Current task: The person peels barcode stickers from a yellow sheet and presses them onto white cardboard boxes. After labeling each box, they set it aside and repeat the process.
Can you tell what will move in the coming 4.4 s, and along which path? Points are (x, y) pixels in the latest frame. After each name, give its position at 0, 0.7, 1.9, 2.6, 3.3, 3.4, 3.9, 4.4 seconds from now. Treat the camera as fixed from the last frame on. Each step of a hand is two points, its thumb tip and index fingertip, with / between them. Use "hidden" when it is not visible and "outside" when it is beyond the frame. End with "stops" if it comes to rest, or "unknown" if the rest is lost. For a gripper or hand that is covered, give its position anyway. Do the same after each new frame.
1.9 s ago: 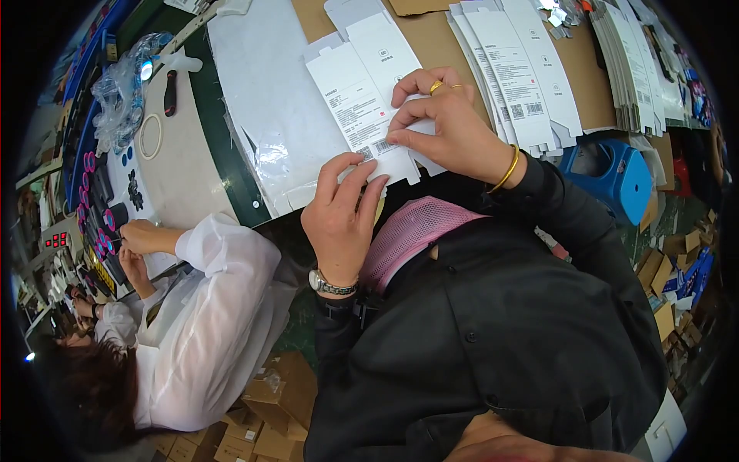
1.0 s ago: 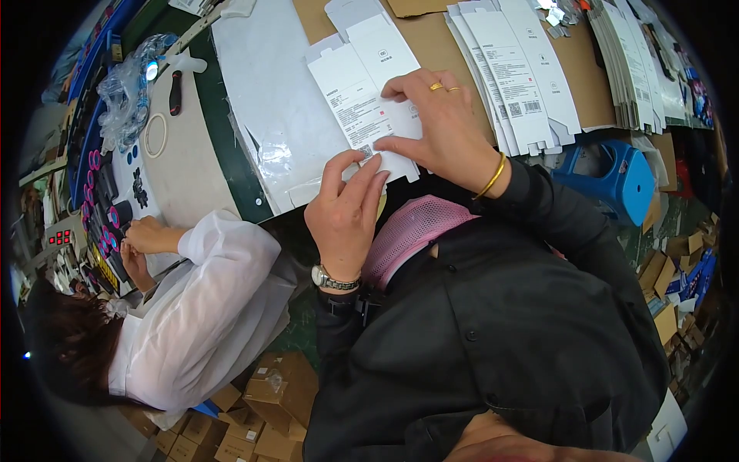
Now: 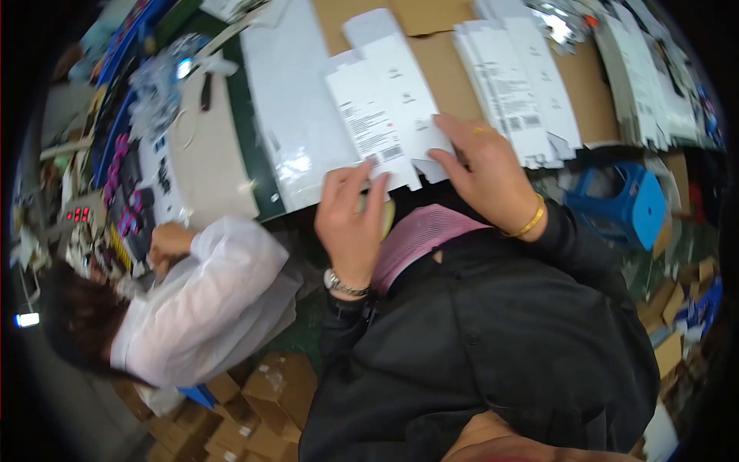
yellow barcode sticker sheet: (387, 215) hidden (376, 255) (379, 286) (400, 215) (407, 213) (399, 212) (397, 185)
flat white cardboard box: (386, 104) (373, 108) (512, 82) stops
small barcode sticker: (391, 152) (386, 147) (522, 119) stops
small barcode sticker: hidden hidden hidden hidden (388, 205) (388, 209) (391, 199) (385, 189)
left hand: (386, 178)/(372, 161) (373, 178)/(347, 163) (387, 213)/(388, 199) (415, 261)/(419, 247) (382, 201)/(385, 193) (378, 197)/(385, 193) (385, 190)/(380, 156) (380, 180)/(366, 146)
right hand: (441, 153)/(440, 120) (444, 156)/(435, 125) (564, 116)/(570, 88) (420, 253)/(391, 200) (425, 173)/(420, 171) (424, 170)/(418, 171) (417, 185)/(406, 171) (411, 193)/(395, 183)

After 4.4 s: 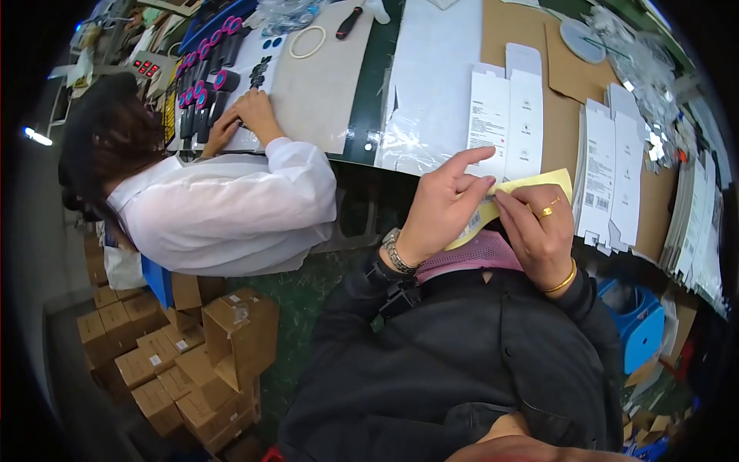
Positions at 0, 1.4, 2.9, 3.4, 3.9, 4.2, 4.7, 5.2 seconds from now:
yellow barcode sticker sheet: (499, 196) (473, 204) stops
small barcode sticker: (490, 194) (494, 156) hidden (491, 161) stops
left hand: (486, 185)/(489, 152) (475, 192)/(477, 181) (477, 185)/(478, 173) stops
right hand: (504, 209)/(503, 194) (505, 160)/(510, 154) unknown

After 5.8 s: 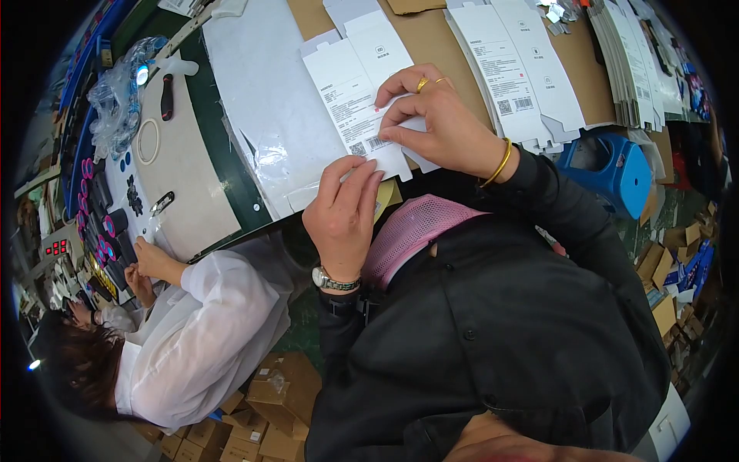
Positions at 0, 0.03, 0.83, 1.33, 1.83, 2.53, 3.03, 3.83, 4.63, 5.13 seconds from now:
yellow barcode sticker sheet: (386, 195) (386, 195) (387, 195) (388, 197) (389, 203) (381, 217) (408, 225) (399, 231) (403, 211) (399, 203)
flat white cardboard box: (367, 91) (367, 91) (367, 91) (367, 91) (375, 91) (379, 95) (434, 72) (539, 70) stops
small barcode sticker: (376, 142) (376, 142) (376, 143) (379, 142) (380, 141) (378, 149) (455, 147) hidden (543, 99) (543, 99)
left hand: (378, 176)/(370, 164) (378, 176)/(370, 164) (380, 173)/(374, 155) (381, 174)/(373, 157) (368, 169)/(351, 153) (359, 169)/(350, 171) (380, 187)/(369, 172) (343, 190)/(354, 172) (378, 187)/(378, 186) (374, 179)/(377, 182)
right hand: (389, 135)/(391, 130) (389, 135)/(391, 130) (387, 138)/(393, 132) (385, 130)/(375, 92) (428, 132)/(433, 91) (427, 136)/(429, 102) (491, 113)/(489, 59) (487, 123)/(491, 101) (419, 189)/(409, 166) (417, 198)/(412, 188)

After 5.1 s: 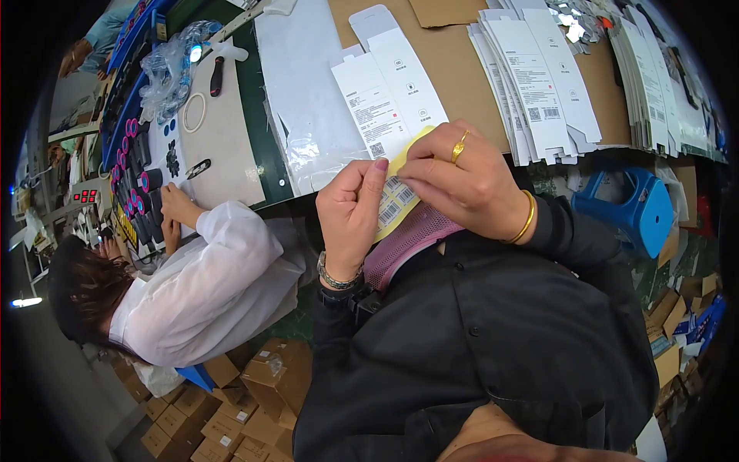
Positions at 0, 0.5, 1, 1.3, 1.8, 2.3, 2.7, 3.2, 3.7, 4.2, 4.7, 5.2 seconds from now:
yellow barcode sticker sheet: (400, 187) (404, 214) hidden hidden hidden hidden hidden hidden hidden hidden hidden hidden
small barcode sticker: (395, 184) (389, 136) (392, 143) stops
left hand: (381, 165)/(385, 169) (387, 185)/(379, 182) (390, 171)/(381, 163) (389, 171)/(381, 162) (388, 170)/(382, 162) (389, 170)/(383, 161) (389, 170)/(383, 157) (390, 169)/(383, 153) (390, 168)/(381, 155) (390, 170)/(384, 154) stops
right hand: (415, 184)/(409, 173) (403, 134)/(407, 127) (400, 138)/(405, 133) stops

